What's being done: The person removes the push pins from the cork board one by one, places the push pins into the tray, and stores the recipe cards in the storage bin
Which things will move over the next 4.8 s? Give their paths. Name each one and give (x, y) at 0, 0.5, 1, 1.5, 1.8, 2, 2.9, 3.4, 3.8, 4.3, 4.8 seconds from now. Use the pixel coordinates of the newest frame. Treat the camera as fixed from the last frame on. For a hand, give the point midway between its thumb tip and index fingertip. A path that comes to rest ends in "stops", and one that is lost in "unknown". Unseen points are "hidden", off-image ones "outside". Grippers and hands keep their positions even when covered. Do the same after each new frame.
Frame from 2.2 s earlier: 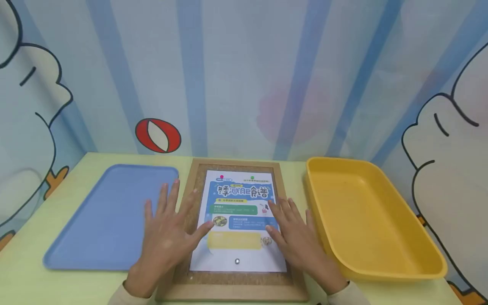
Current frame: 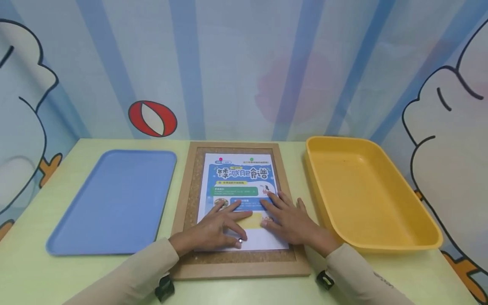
silver thumbtack: (240, 241) (241, 241) (241, 241) hidden hidden hidden (192, 213) (154, 203) hidden hidden hidden
left hand: (244, 236) (244, 237) (243, 238) (244, 237) (243, 236) (241, 233) (198, 211) (164, 203) (152, 202) (147, 203) (148, 203)

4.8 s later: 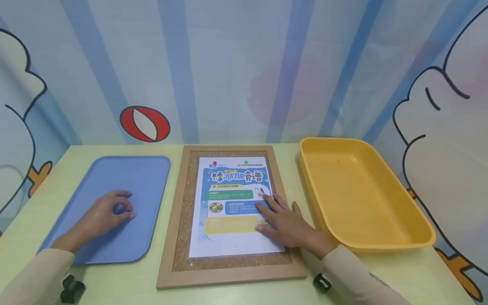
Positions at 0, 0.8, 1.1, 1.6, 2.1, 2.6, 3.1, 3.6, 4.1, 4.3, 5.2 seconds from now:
left hand: (141, 209) (168, 179) (203, 168) (230, 159) (244, 157) (246, 158) stops

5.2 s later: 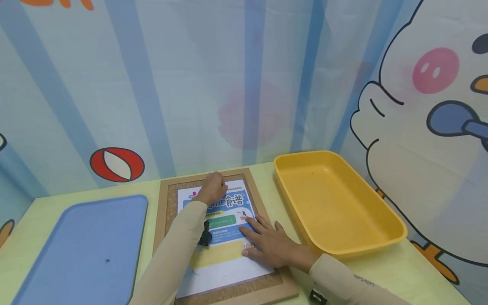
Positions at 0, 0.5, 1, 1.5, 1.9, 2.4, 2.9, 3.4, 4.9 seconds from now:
green push pin: hidden hidden hidden hidden hidden (225, 183) (223, 185) (224, 187) (241, 193)
left hand: (228, 185) (228, 185) (229, 185) (229, 186) (228, 184) (228, 183) (225, 181) (224, 180) (241, 188)

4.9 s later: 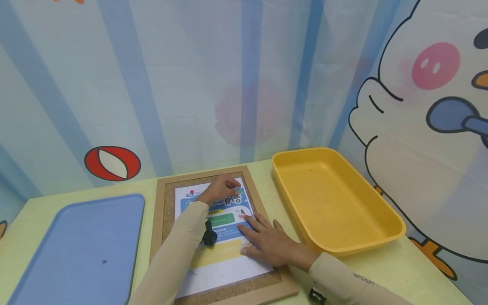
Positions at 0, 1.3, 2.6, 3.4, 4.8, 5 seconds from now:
left hand: (239, 186) (241, 188) (208, 190) (148, 222) (106, 256) (106, 256)

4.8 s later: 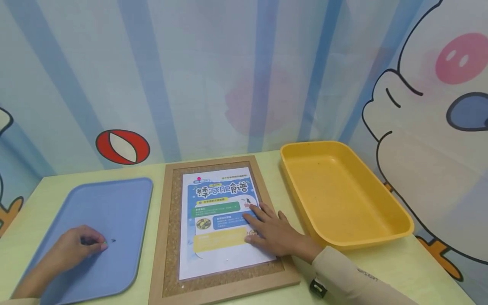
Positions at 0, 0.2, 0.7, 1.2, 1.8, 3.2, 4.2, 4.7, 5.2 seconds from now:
left hand: (115, 236) (116, 236) (115, 235) (115, 206) (169, 179) (203, 176) (204, 175) stops

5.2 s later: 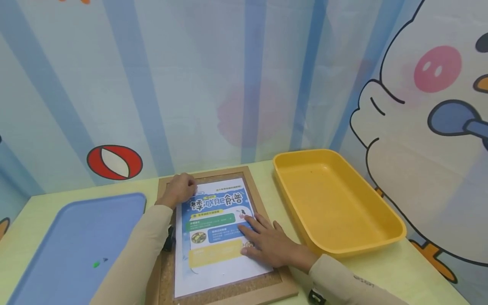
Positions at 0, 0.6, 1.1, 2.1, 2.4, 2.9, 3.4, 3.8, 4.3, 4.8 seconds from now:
pink push pin: hidden (194, 187) (194, 187) (173, 198) (157, 208) (120, 231) hidden hidden hidden (89, 264)
left hand: (200, 186) (200, 187) (199, 186) (180, 194) (165, 203) (133, 224) (110, 239) (102, 250) (105, 259) (101, 255)

